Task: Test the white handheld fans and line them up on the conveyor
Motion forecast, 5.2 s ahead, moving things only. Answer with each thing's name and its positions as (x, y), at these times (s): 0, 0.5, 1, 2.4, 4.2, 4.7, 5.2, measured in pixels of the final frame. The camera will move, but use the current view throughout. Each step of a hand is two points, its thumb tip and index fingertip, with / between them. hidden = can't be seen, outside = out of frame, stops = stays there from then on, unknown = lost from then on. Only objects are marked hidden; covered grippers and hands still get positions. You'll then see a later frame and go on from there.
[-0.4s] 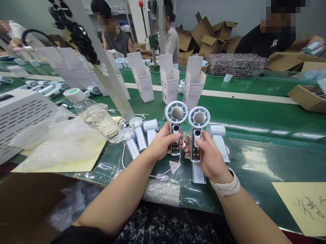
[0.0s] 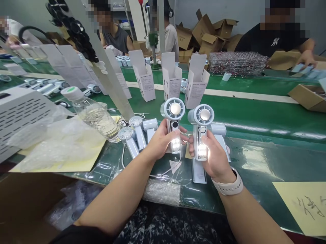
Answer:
white handheld fan: (174, 123) (173, 129) (178, 129) (177, 128) (108, 192) (240, 188) outside
white handheld fan: (202, 130) (203, 130) (204, 134) (203, 138) outside (242, 230) outside
white handheld fan: (199, 171) (199, 171) (199, 171) (199, 171) (199, 171) (198, 159) (198, 153)
left hand: (183, 130)/(176, 124) (173, 125)/(172, 125) (177, 130)/(174, 127) (178, 127)/(178, 123) unknown
right hand: (199, 135)/(197, 135) (204, 132)/(199, 135) (211, 129)/(196, 130) (205, 137)/(197, 134) unknown

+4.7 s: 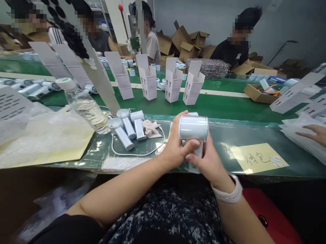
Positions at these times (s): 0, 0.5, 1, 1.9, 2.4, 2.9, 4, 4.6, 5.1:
white handheld fan: (194, 134) (270, 136) (248, 130) stops
white handheld fan: (195, 156) (275, 142) (230, 118) stops
white handheld fan: (177, 138) (178, 138) (158, 113) (140, 109) (140, 109) (139, 108) (156, 108) stops
white handheld fan: (195, 123) (195, 123) (168, 111) (149, 104) (147, 104) (148, 102) (184, 105) (178, 108) (177, 109)
white charging cable: (140, 155) (140, 155) (140, 155) (146, 156) (147, 158) (147, 159) (144, 156) stops
left hand: (203, 141)/(192, 117) (187, 142)/(179, 123) (154, 104)/(164, 111) (124, 99)/(146, 110) (125, 102)/(147, 112) (123, 101)/(147, 111) (165, 118)/(164, 109) (163, 116)/(164, 109) (165, 121)/(163, 111)
right hand: (183, 152)/(197, 122) (236, 125)/(243, 119) (165, 120)/(168, 113) (152, 130)/(158, 138) (153, 128)/(156, 137) (157, 124)/(160, 134) (176, 115)/(178, 112) (172, 119)/(174, 114) (171, 120)/(173, 114)

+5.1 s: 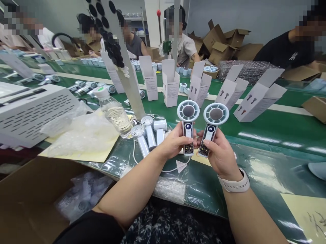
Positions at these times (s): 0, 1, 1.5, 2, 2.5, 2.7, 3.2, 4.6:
white handheld fan: (188, 125) (173, 153) stops
white handheld fan: (212, 127) (210, 136) (199, 135) (193, 134) (183, 136) (185, 139) (192, 151) (209, 136)
clear plastic bag: hidden hidden hidden hidden hidden hidden (94, 127) (172, 125)
left hand: (196, 141)/(194, 126) (155, 161)/(158, 148) (78, 159)/(82, 157) (121, 146)/(117, 147) (181, 138)/(177, 142) (182, 139)/(170, 133) (98, 126)/(101, 121) (175, 130)/(177, 114)
right hand: (202, 139)/(205, 130) (201, 139)/(206, 138) (190, 139)/(198, 136) (184, 143)/(192, 133) (177, 149)/(183, 136) (178, 150)/(185, 139) (194, 141)/(188, 150) (219, 125)/(202, 137)

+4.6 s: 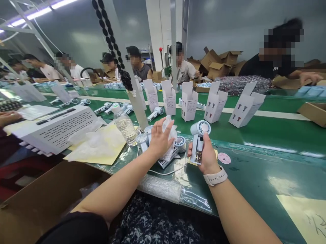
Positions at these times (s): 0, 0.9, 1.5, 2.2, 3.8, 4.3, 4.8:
white handheld fan: (199, 140) (193, 143) (186, 145) (173, 148) hidden (176, 145) (171, 151)
clear plastic bag: (169, 132) (160, 135) (164, 138) (151, 135) hidden hidden (156, 122)
left hand: (172, 137)/(173, 123) (162, 136)/(157, 143) (168, 142)/(169, 143) (166, 135)/(166, 135) unknown
right hand: (205, 130)/(194, 141) (196, 133)/(189, 143) (178, 145)/(184, 145) (172, 153)/(173, 152) unknown

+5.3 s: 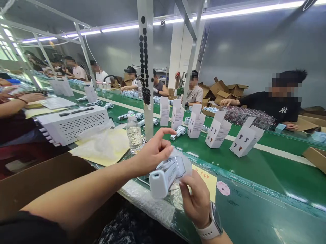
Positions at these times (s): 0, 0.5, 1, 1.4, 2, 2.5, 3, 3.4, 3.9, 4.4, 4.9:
white handheld fan: (176, 170) (176, 170) (176, 170) (176, 170) (183, 163) (171, 139) (171, 138) (174, 142) (181, 148) (184, 157) (188, 152)
white handheld fan: (168, 174) (179, 173) (149, 185) (57, 214) hidden hidden hidden hidden hidden hidden hidden
white handheld fan: (178, 132) (178, 132) (178, 132) (178, 132) (178, 132) (186, 132) (177, 137) (184, 141) (183, 140) (191, 145) (184, 134)
clear plastic bag: (176, 168) (176, 178) (150, 178) (52, 208) hidden hidden hidden hidden hidden hidden hidden
left hand: (175, 149)/(176, 136) (175, 148)/(178, 136) (141, 147)/(145, 123) (49, 160)/(56, 156) (178, 170)/(180, 160) (180, 139)/(179, 141) (170, 134)/(178, 140) (177, 135)/(182, 143) (187, 150)/(185, 155) (190, 161)/(188, 158) (191, 161)/(191, 154)
right hand: (184, 179)/(180, 184) (199, 176)/(194, 184) (208, 162)/(206, 158) (194, 165)/(196, 163) (193, 163)/(193, 165) (178, 144)/(179, 142) (182, 156)/(177, 155) (183, 160)/(182, 155) (186, 164)/(187, 167) (187, 165)/(186, 159) (188, 158)/(190, 151)

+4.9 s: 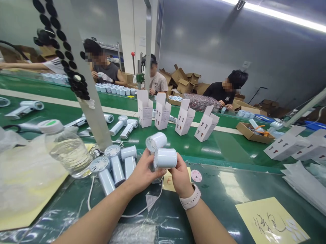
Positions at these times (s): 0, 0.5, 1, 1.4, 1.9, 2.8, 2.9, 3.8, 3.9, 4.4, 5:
white handheld fan: (163, 161) (134, 150) (116, 154) (122, 155) (115, 155) (116, 155) (118, 157) (157, 161) (149, 148) (149, 151) (151, 152)
white handheld fan: (156, 144) (144, 147) (134, 148) (136, 149) (133, 150) (136, 148) (138, 150) (169, 149) (177, 151) (162, 157) (165, 157)
white charging cable: (131, 216) (134, 218) (128, 227) (127, 226) (128, 224) (131, 218) (132, 222) (133, 211) stops
left hand: (168, 169)/(165, 157) (133, 142)/(145, 146) (108, 146)/(136, 152) (113, 150)/(141, 156) (107, 146)/(135, 154) (107, 147)/(136, 155) (108, 148)/(137, 157) (155, 166)/(159, 154) (149, 150)/(156, 151) (160, 164)/(156, 153) (159, 164)/(157, 152)
right hand: (162, 163)/(163, 154) (162, 177)/(165, 176) (153, 177)/(154, 182) (143, 183)/(146, 198) (147, 180)/(147, 192) (151, 174)/(153, 187) (150, 176)/(152, 189) (166, 166)/(167, 155) (169, 163)/(174, 151) (167, 165)/(169, 161) (166, 167)/(169, 160)

